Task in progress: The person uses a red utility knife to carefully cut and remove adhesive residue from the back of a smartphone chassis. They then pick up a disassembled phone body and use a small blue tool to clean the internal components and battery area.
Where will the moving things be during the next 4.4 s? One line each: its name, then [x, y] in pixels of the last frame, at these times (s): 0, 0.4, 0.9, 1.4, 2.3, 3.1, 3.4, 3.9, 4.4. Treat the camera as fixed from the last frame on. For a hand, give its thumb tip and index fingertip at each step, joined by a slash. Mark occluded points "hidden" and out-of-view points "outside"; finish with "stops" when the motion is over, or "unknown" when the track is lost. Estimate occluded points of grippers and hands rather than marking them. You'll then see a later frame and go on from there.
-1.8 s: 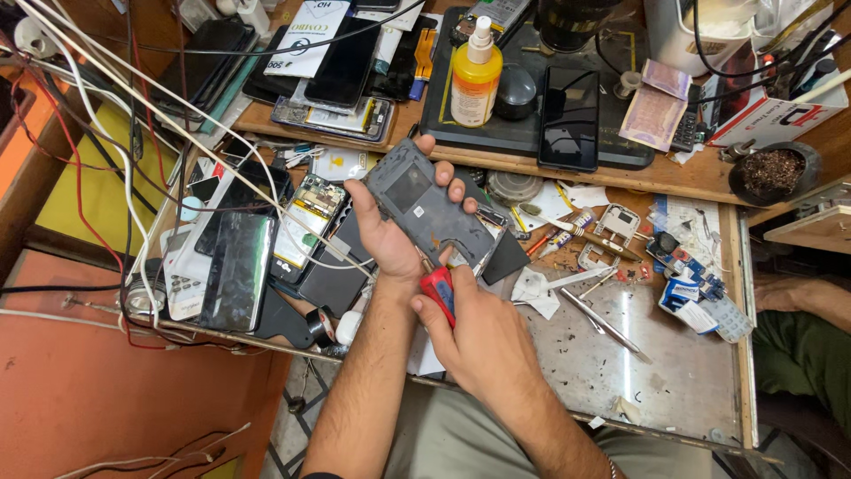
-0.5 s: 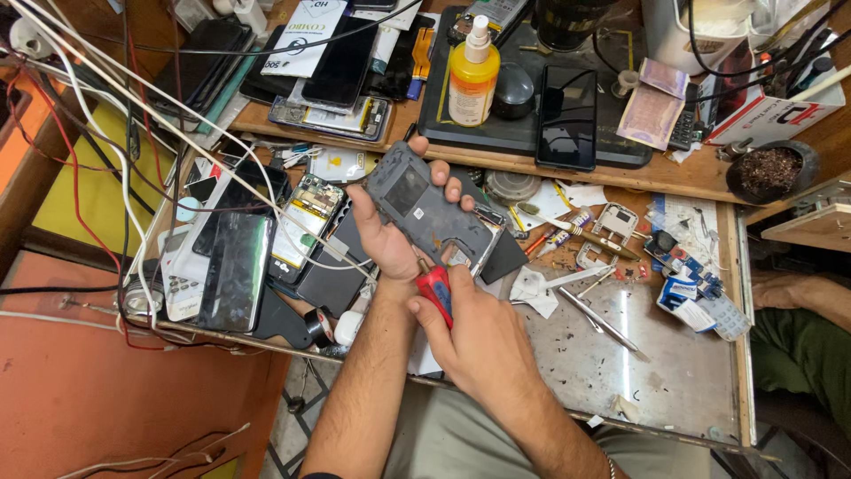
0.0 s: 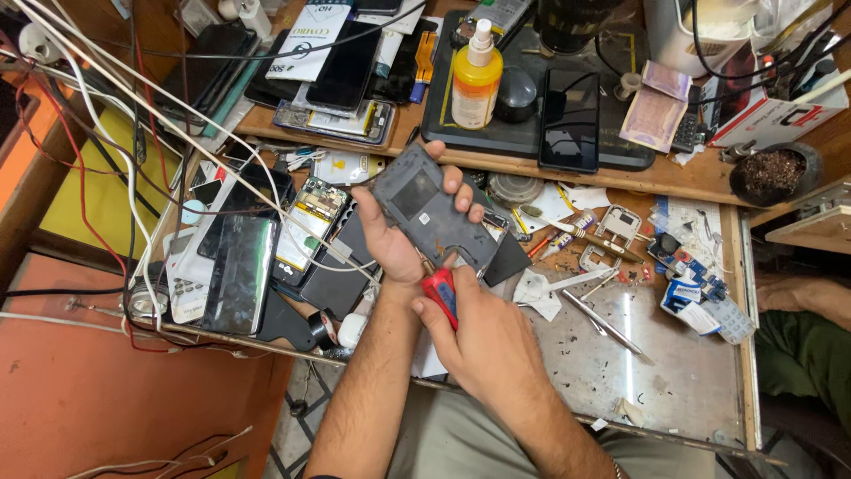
grey phone back cover: [433, 212] [435, 212] [435, 213] [434, 212] [429, 225] [477, 208] [452, 205] [417, 238] [449, 251]
red adhesive removal tool: [441, 293] [436, 280] [427, 269] [420, 263] [518, 239] [581, 232] [537, 255] [507, 254] [539, 212]
left hand: [347, 191]/[438, 152] [351, 189]/[447, 149] [347, 190]/[448, 147] [347, 189]/[447, 148] [352, 177]/[455, 150] [372, 165]/[499, 155] [467, 202]/[465, 144] [420, 244]/[436, 230] [370, 259]/[434, 241]
right hand: [422, 303]/[454, 277] [414, 289]/[453, 286] [404, 280]/[445, 273] [399, 276]/[439, 265] [473, 240]/[496, 224] [543, 218]/[568, 210] [512, 236]/[524, 234] [470, 268]/[490, 238] [495, 208]/[528, 188]

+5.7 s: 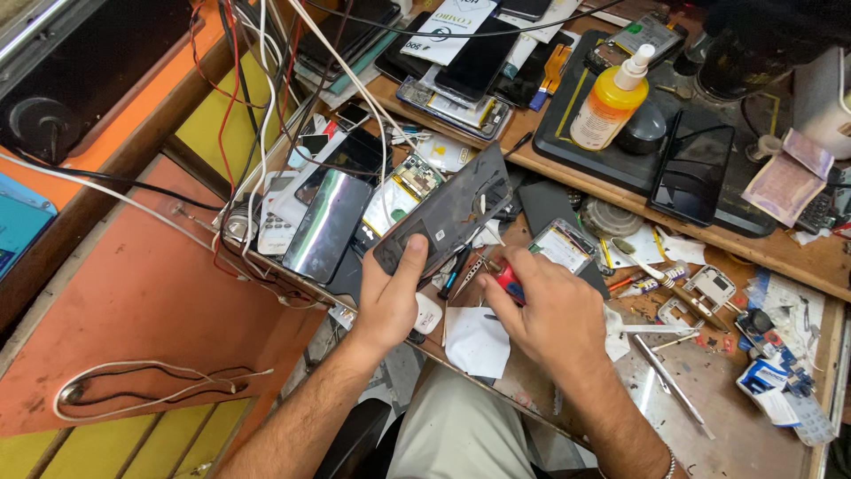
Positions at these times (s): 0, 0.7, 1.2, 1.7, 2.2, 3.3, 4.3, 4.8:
grey phone back cover: [444, 217] [450, 218] [430, 211] [440, 221] [442, 219] [454, 195] stops
red adhesive removal tool: [509, 285] [507, 283] [516, 280] [504, 283] [504, 283] [491, 294] [495, 284] [489, 290]
left hand: [419, 238]/[441, 229] [429, 239]/[443, 204] [409, 234]/[426, 219] [421, 247]/[432, 224] [418, 246]/[424, 220] [406, 214]/[437, 198] [403, 225]/[427, 205] [401, 225]/[432, 206]
right hand: [483, 282]/[503, 259] [481, 287]/[503, 260] [491, 284]/[516, 264] [479, 286]/[501, 256] [480, 286]/[503, 255] [467, 299]/[494, 272] [471, 290]/[499, 257] [464, 295]/[494, 267]

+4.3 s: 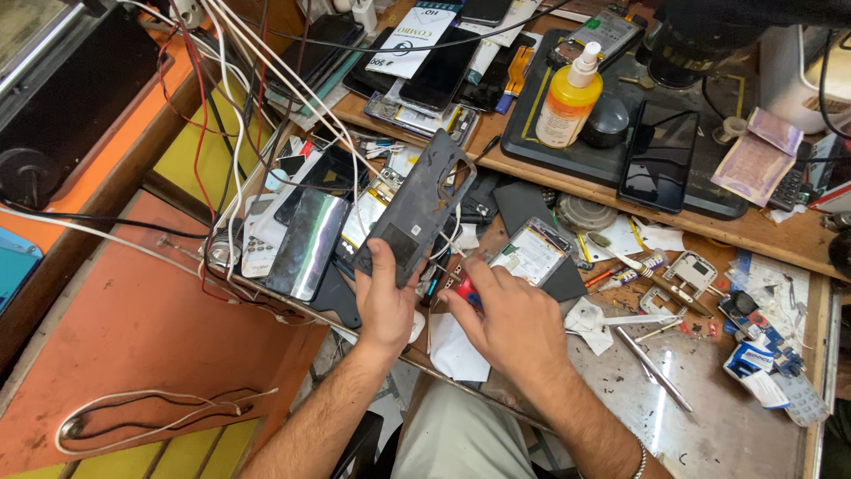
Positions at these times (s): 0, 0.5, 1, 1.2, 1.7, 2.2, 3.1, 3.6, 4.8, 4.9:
grey phone back cover: [416, 208] [418, 208] [416, 208] [414, 207] [415, 208] [417, 208] [467, 183] [457, 178] stops
red adhesive removal tool: [468, 291] [463, 298] [464, 294] [463, 293] [459, 304] [454, 309] [494, 276] [481, 285] stops
left hand: [372, 243]/[397, 220] [369, 242]/[402, 220] [368, 242]/[401, 221] [367, 242]/[399, 222] [365, 242]/[396, 219] [362, 238]/[398, 212] [402, 203]/[453, 183] [392, 201]/[442, 176] [392, 209]/[442, 188] [393, 208]/[442, 186]
right hand: [445, 299]/[470, 264] [439, 305]/[466, 274] [441, 302]/[468, 272] [441, 301]/[467, 269] [437, 311]/[458, 275] [430, 318]/[455, 279] [469, 281]/[495, 247] [455, 288]/[480, 250] [453, 292]/[478, 254] [454, 291]/[476, 259]

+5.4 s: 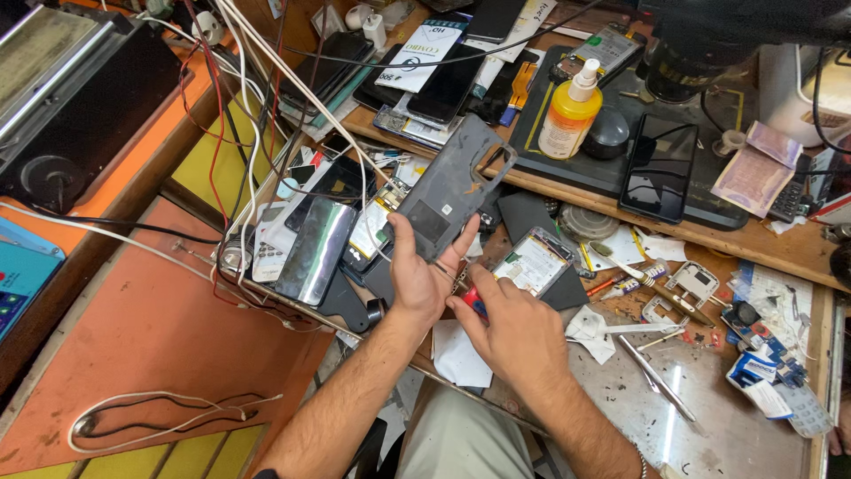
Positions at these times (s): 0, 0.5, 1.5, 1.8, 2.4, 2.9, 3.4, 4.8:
grey phone back cover: [453, 188] [457, 191] [487, 203] [423, 213] [393, 202] [390, 205] [385, 204] [397, 209]
red adhesive removal tool: [475, 302] [481, 294] [521, 284] [512, 274] [493, 288] [490, 288] stops
left hand: [388, 213]/[440, 191] [392, 212]/[448, 194] [452, 242]/[509, 208] [397, 196]/[466, 180] [337, 201]/[428, 163] [332, 204]/[420, 165] [326, 202]/[413, 163] [342, 206]/[427, 170]
right hand: [453, 306]/[475, 268] [459, 297]/[480, 262] [494, 276]/[501, 271] [483, 274]/[501, 251] [471, 288]/[490, 256] [470, 289]/[487, 256] [468, 293]/[484, 257] [464, 295]/[482, 259]

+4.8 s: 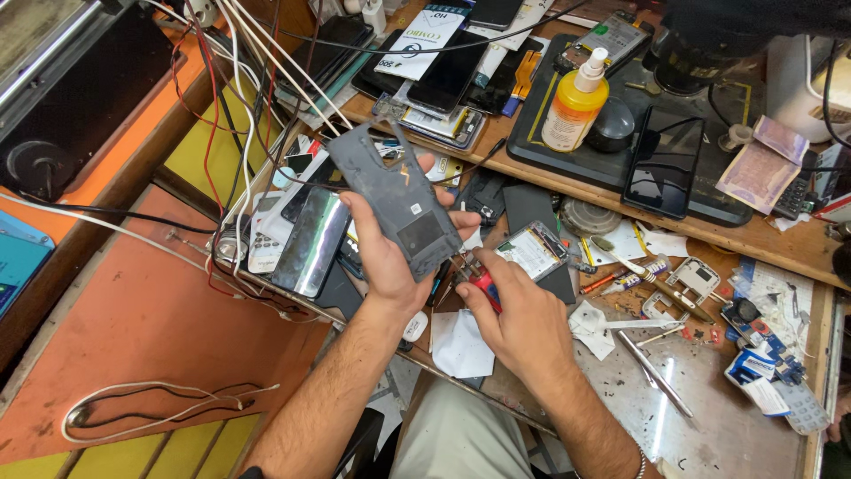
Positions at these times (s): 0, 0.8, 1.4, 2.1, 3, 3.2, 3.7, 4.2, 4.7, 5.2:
left hand: [339, 196]/[427, 160] [333, 204]/[421, 161] [326, 206]/[410, 158] [326, 206]/[412, 157] [330, 209]/[419, 159] [329, 210]/[418, 159] [327, 212]/[416, 160] [320, 212]/[408, 160] [331, 213]/[420, 163] [328, 212]/[418, 164]
right hand: [463, 289]/[481, 252] [460, 293]/[478, 253] [467, 288]/[487, 253] [463, 292]/[484, 255] [458, 297]/[478, 256] [455, 298]/[476, 257] [457, 297]/[477, 256] [458, 298]/[478, 256] [457, 299]/[480, 255] [454, 305]/[476, 258]

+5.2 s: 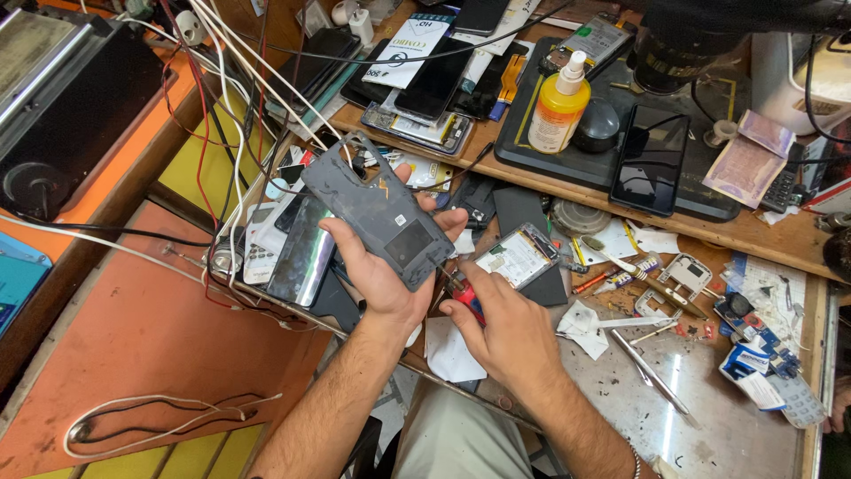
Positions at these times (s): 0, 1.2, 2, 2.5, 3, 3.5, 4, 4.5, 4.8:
red adhesive removal tool: [465, 298] [454, 318] [456, 317] [457, 317] [472, 294] [474, 294] [460, 310] [468, 302] [465, 306]
right hand: [445, 308]/[466, 261] [432, 332]/[446, 284] [434, 331]/[448, 284] [435, 329]/[451, 282] [452, 302]/[473, 259] [453, 301]/[474, 259] [436, 326]/[455, 279] [446, 311]/[466, 267] [445, 315]/[462, 272]

